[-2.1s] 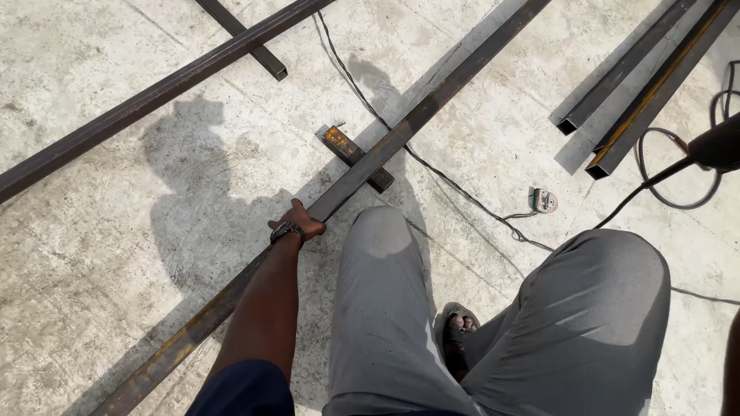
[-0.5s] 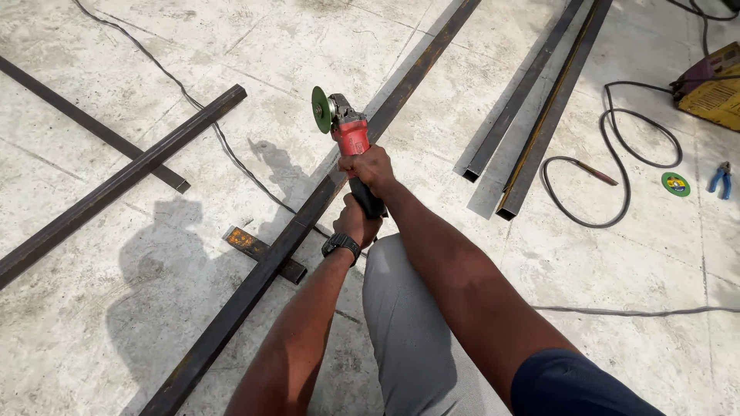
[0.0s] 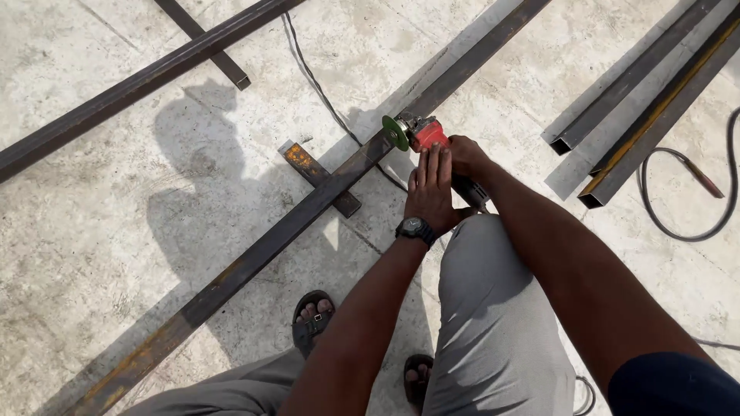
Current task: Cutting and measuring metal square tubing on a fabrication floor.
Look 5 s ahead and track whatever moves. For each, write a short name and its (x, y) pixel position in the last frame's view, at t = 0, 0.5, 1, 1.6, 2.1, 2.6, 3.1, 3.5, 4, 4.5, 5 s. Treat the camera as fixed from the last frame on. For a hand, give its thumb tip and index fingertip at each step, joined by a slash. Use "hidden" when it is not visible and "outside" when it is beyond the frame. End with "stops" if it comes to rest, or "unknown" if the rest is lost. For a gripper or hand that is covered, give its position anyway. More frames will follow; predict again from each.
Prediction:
red angle grinder with green disc: (432, 141) (420, 161) (418, 162) (416, 161) (417, 161) (416, 162) stops
left hand: (479, 211)/(444, 149) (469, 224)/(445, 157) stops
right hand: (430, 159)/(443, 157) (434, 182)/(430, 174) (433, 184)/(432, 178) (429, 184)/(430, 177) (433, 186)/(432, 178) (430, 185)/(432, 178) stops

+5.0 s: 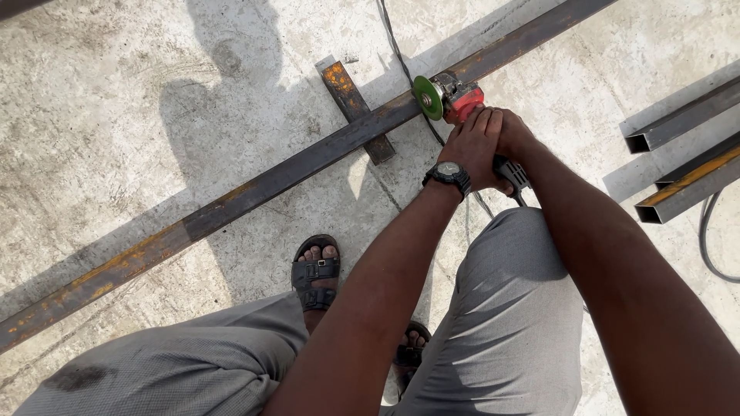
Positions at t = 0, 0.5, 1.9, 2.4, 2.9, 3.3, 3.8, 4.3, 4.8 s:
red angle grinder with green disc: (466, 106) (468, 104) (485, 115) (465, 115) (461, 119) (450, 102) (453, 101) (454, 98) (453, 95)
long rusty square steel tube: (367, 128) (367, 128) (354, 123) (340, 119) (339, 113) (340, 121) stops
left hand: (507, 196)/(497, 109) (505, 195)/(497, 108) (341, 160)/(313, 129) (319, 150)/(302, 136) (319, 126)/(307, 114) (475, 187)/(485, 111) (483, 187)/(479, 106) (483, 185)/(478, 104) (481, 183)/(476, 101)
right hand: (473, 136)/(478, 125) (474, 136)/(480, 124) (478, 147)/(491, 134) (463, 153)/(468, 138) (456, 153)/(470, 134) (453, 127)/(458, 111) (457, 127)/(458, 108) stops

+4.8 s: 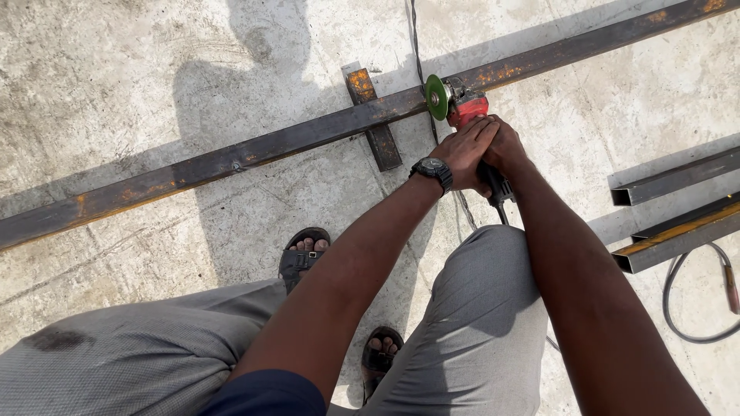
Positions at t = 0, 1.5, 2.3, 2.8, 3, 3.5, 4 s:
red angle grinder with green disc: (471, 114) (473, 110) (470, 107) (493, 122) (520, 128) (557, 137) (532, 130)
long rusty square steel tube: (371, 114) (371, 114) (371, 114) (371, 114) (371, 114) (370, 101) (376, 130)
left hand: (486, 198)/(493, 121) (492, 189)/(497, 113) (489, 185)/(494, 109) (257, 96)/(264, 55) (241, 153)/(235, 119) (282, 167)/(263, 148) (283, 188)/(272, 164)
right hand: (470, 143)/(472, 131) (474, 139)/(481, 122) (470, 136)/(477, 118) (476, 149)/(489, 129) (500, 155)/(517, 137) (531, 163)/(553, 144) (510, 154)/(529, 134)

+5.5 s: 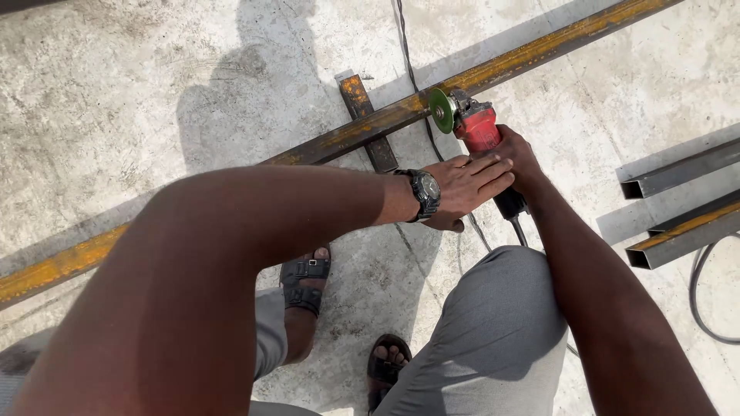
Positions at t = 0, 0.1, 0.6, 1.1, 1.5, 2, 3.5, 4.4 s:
red angle grinder with green disc: (481, 136) (482, 138) (481, 122) (481, 120) (479, 119) (479, 117) (478, 114) (475, 111)
left hand: (451, 229)/(505, 180) (481, 229)/(520, 166) (501, 202)/(505, 131) (501, 199)/(501, 126) (500, 198)/(499, 124) (502, 194)/(500, 121) (503, 186)/(499, 115) (499, 184)/(496, 115)
right hand: (473, 158)/(486, 138) (479, 153)/(488, 137) (483, 147)/(484, 130) (478, 149)/(483, 132) (479, 148)/(483, 131) (485, 147)/(483, 133) (481, 143)/(485, 123) (480, 141)/(487, 123)

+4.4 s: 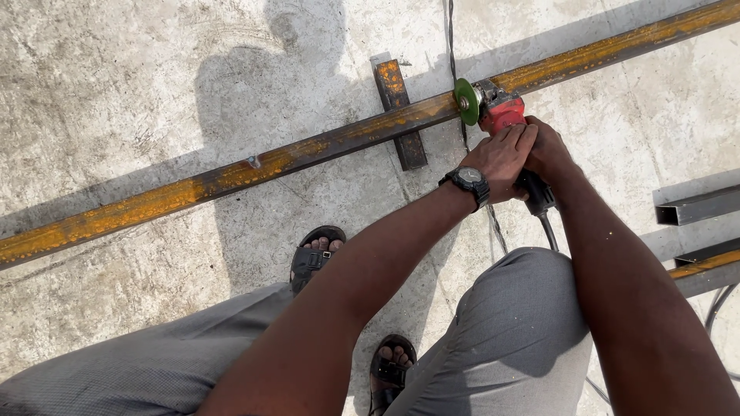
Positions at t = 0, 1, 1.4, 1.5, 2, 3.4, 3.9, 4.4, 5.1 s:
red angle grinder with green disc: (506, 119) (555, 124) (603, 150) (615, 152) (659, 164) (634, 137) (591, 144) (557, 149) (599, 124)
long rusty square steel tube: (400, 121) (396, 107) (394, 109) (394, 107) (386, 131) (394, 133) (395, 121) (399, 126) (405, 128)
left hand: (523, 198)/(530, 126) (263, 162)/(254, 115) (282, 154)/(266, 142) (280, 152)/(267, 144) (280, 179)/(270, 170) outside/(315, 31) (260, 139)/(263, 163) (261, 152)/(260, 176) (267, 166)/(267, 187)
right hand: (506, 150)/(516, 132) (529, 150)/(547, 131) (574, 167)/(594, 152) (584, 167)/(604, 152) (624, 169)/(649, 154) (615, 146)/(616, 143) unknown

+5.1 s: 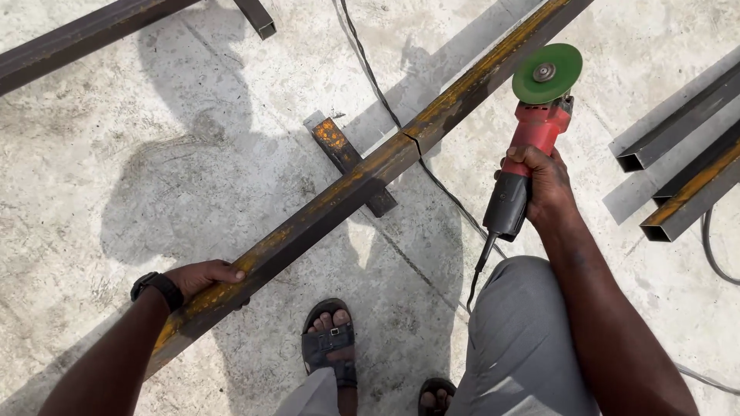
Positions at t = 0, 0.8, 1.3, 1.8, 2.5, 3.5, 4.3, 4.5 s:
red angle grinder with green disc: (532, 142) (531, 147) (530, 190) (518, 195) (516, 189) (434, 134) (421, 122) (415, 116)
long rusty square steel tube: (362, 184) (347, 170) (342, 157) (339, 164) (338, 157) (322, 154) stops
left hand: (243, 273)/(249, 288) (245, 285)/(214, 264) (213, 306)/(188, 274) (220, 305)/(209, 261) (196, 266)/(203, 254) (474, 215)/(470, 142) (463, 196)/(442, 126) (455, 191)/(434, 122)
right hand: (512, 155)/(520, 142) (521, 162)/(520, 154) (532, 175)/(521, 167) (522, 172)/(509, 165) (521, 167)/(510, 164) (442, 147)/(440, 134) (437, 153)/(431, 143) (437, 150)/(435, 141)

